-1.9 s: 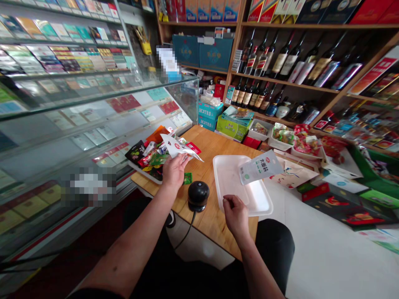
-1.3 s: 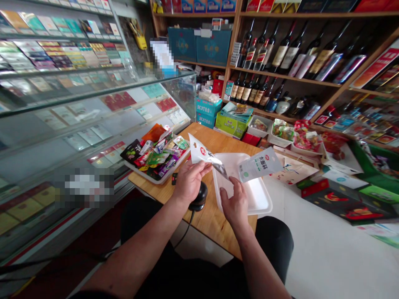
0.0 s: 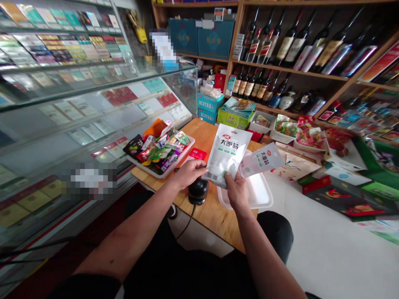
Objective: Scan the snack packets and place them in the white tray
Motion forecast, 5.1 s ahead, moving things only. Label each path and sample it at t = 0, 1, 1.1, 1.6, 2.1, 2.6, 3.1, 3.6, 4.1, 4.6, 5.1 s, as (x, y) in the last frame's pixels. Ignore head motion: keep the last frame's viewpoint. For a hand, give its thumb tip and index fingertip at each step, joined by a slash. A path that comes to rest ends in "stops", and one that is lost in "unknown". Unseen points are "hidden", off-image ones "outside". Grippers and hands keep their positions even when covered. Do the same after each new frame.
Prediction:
white snack pouch: (226, 155) (213, 149) (213, 150) (213, 150) (222, 149) (236, 149) (251, 166) (256, 177) (263, 179) (266, 172) (271, 180)
left hand: (209, 169)/(208, 171) (197, 162)/(196, 166) (197, 163)/(196, 166) (196, 164)/(198, 166) (200, 161)/(201, 164) (216, 161)/(212, 165) (231, 171)/(230, 174) (240, 174)/(240, 177) (249, 176)/(249, 180) (255, 180)/(256, 177) (255, 191)/(255, 186)
right hand: (226, 172)/(223, 171) (215, 166)/(214, 173) (215, 167)/(214, 173) (214, 167)/(215, 174) (219, 167)/(219, 173) (232, 170)/(230, 173) (246, 183)/(244, 183) (255, 191)/(255, 197) (264, 194)/(265, 200) (272, 195)/(271, 195) (273, 196)/(269, 195)

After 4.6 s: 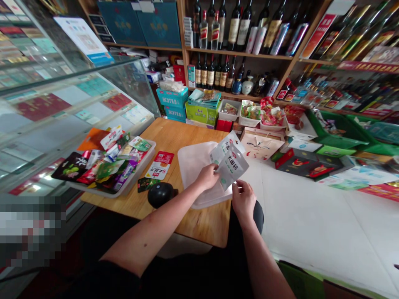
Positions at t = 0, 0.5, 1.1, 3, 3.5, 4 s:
white snack pouch: (231, 161) (236, 168) stops
left hand: (220, 173)/(221, 169) (222, 183)/(222, 178) (208, 212)/(212, 210) unknown
right hand: (235, 185)/(235, 184) (236, 186)/(234, 184) (248, 196)/(247, 195) (241, 202)/(250, 200) stops

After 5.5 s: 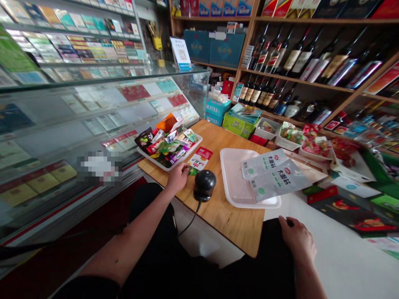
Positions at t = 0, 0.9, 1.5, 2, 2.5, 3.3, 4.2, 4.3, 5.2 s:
red and white snack packet: (200, 159) (203, 150) (203, 143) (202, 166) (197, 170) (205, 144) (202, 151) (203, 149) (233, 152)
left hand: (189, 168)/(190, 167) (200, 154)/(203, 155) (187, 137)/(190, 140) (192, 148)/(193, 150) (190, 149)/(194, 153) (195, 152)/(199, 156) (191, 157)/(193, 161) (192, 156)/(195, 159) (202, 158)/(204, 156)
right hand: (282, 216)/(287, 219) (281, 214)/(287, 219) (254, 176)/(258, 175) (207, 169)/(206, 170) (198, 176)/(199, 179) (212, 158)/(213, 162) (210, 163)/(209, 165) (210, 162)/(209, 165) (235, 161)/(240, 165)

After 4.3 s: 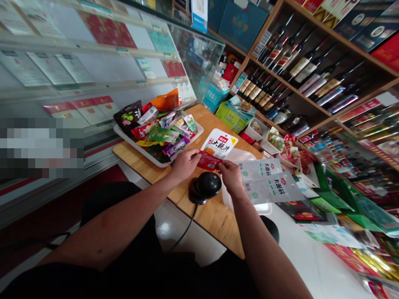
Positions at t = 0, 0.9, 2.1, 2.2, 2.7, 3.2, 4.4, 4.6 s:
red and white snack packet: (217, 150) (247, 160) hidden hidden (241, 168) stops
small green and black snack packet: (197, 158) (197, 158) (195, 151) (196, 150) (212, 149) (215, 154) (218, 160) (217, 162)
left hand: (200, 155)/(202, 158) (212, 159)/(212, 155) (188, 159)/(191, 159) (190, 158)/(192, 159) (205, 149)/(204, 154) (211, 154)/(212, 155) (211, 161)/(211, 162) (211, 159)/(211, 161)
right hand: (218, 164)/(216, 166) (243, 167)/(247, 172) (227, 159)/(226, 159) (226, 159)/(226, 159) (220, 159)/(220, 159) (222, 158)/(219, 159) unknown

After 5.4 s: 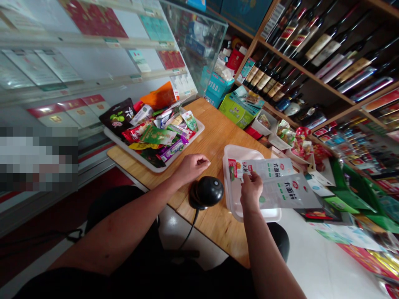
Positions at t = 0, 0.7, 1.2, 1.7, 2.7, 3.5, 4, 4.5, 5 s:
green and white snack packet: hidden (175, 129) (169, 131) (179, 127) (200, 254) (222, 196) (224, 163) (216, 158) (210, 160)

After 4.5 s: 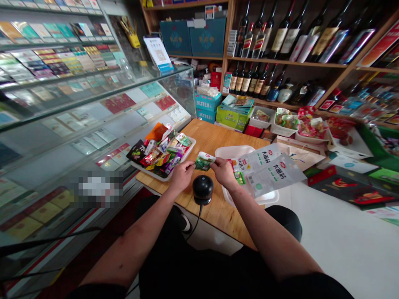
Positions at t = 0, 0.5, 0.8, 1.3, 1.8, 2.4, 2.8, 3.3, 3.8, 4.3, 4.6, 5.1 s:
green and white snack packet: (204, 161) (204, 164) (204, 164) (221, 164) (242, 179) (240, 191) stops
left hand: (195, 165)/(197, 165) (195, 166)/(198, 166) (196, 166)/(198, 166) (213, 167)/(215, 167) (237, 183)/(239, 184) (242, 207)/(242, 208) (223, 219)/(225, 220) (175, 204)/(176, 200) (154, 177)/(148, 168) (155, 177)/(152, 165) (154, 176)/(150, 165) (163, 183)/(151, 168)
right hand: (211, 163)/(209, 164) (210, 166)/(208, 167) (212, 165)/(209, 167) (231, 167)/(231, 168) (255, 187)/(255, 184) (262, 200)/(262, 194) (241, 210)/(241, 206) (197, 213)/(195, 212) (167, 193)/(164, 188) (159, 183)/(157, 179) (160, 180)/(155, 178) (172, 176)/(172, 171)

